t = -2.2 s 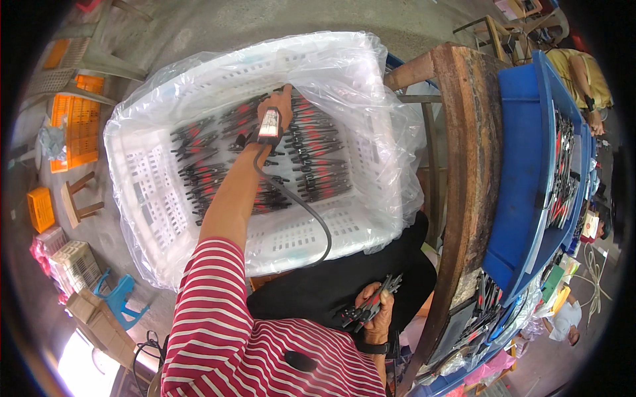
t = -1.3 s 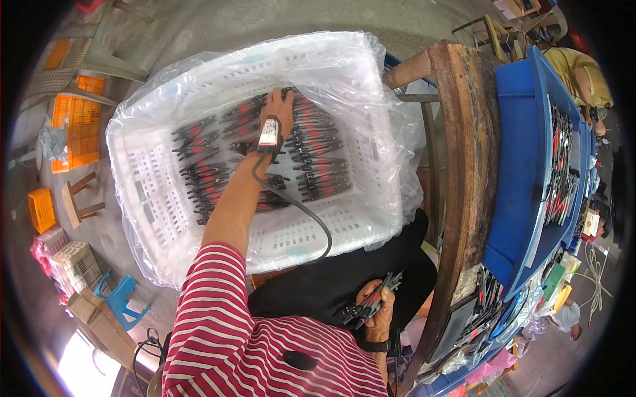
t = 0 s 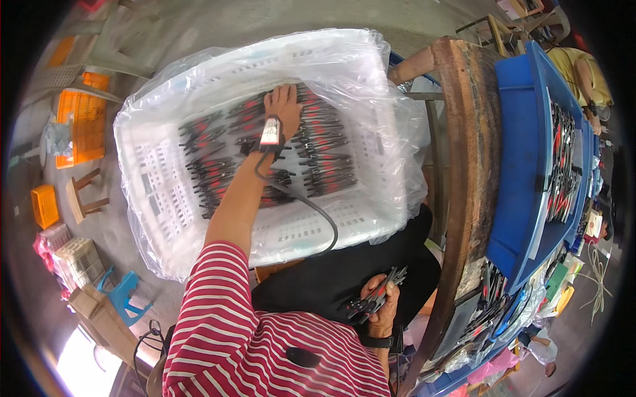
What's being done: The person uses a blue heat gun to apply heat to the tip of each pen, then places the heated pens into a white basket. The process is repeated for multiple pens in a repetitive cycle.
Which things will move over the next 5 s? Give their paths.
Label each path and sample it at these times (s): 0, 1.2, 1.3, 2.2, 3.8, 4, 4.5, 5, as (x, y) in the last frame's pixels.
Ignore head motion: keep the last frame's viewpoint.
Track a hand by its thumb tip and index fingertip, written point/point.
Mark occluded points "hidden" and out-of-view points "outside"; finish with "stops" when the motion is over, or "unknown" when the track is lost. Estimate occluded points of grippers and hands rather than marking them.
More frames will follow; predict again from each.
left hand: (299, 106)/(294, 87) (259, 113)/(263, 101) (259, 112)/(263, 101) (251, 113)/(257, 105) (251, 109)/(248, 102) (245, 117)/(239, 104) (235, 121)/(232, 111) (235, 121)/(234, 111)

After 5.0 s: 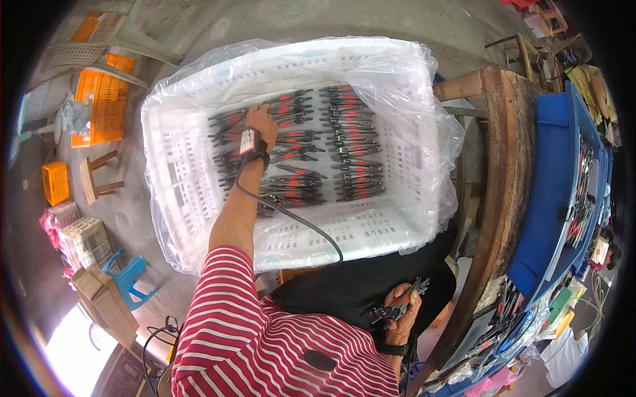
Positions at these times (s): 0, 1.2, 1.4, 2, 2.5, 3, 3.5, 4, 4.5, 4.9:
bundle of black and red pens: (400, 302) (398, 303) (391, 296) (369, 284) (354, 254) (353, 248) stops
left hand: (268, 117)/(267, 106) (285, 118)/(285, 111) (284, 117)/(286, 113) (284, 112)/(280, 112) (285, 113)/(279, 110) (292, 122)/(292, 118) (293, 123)/(295, 117) (291, 129)/(296, 118) (290, 138)/(296, 128) (289, 137)/(294, 129)
right hand: (417, 290)/(397, 293) (411, 295)/(392, 295) (399, 288)/(384, 290) (361, 280)/(352, 279) (345, 246)/(340, 253) (341, 243)/(340, 246) stops

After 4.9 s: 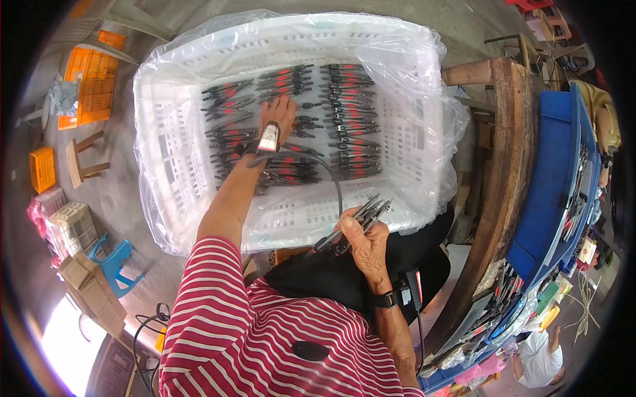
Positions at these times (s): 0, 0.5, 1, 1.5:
left hand: (285, 114)/(291, 106) (281, 113)/(286, 102) (281, 108)/(284, 100) (281, 123)/(283, 116)

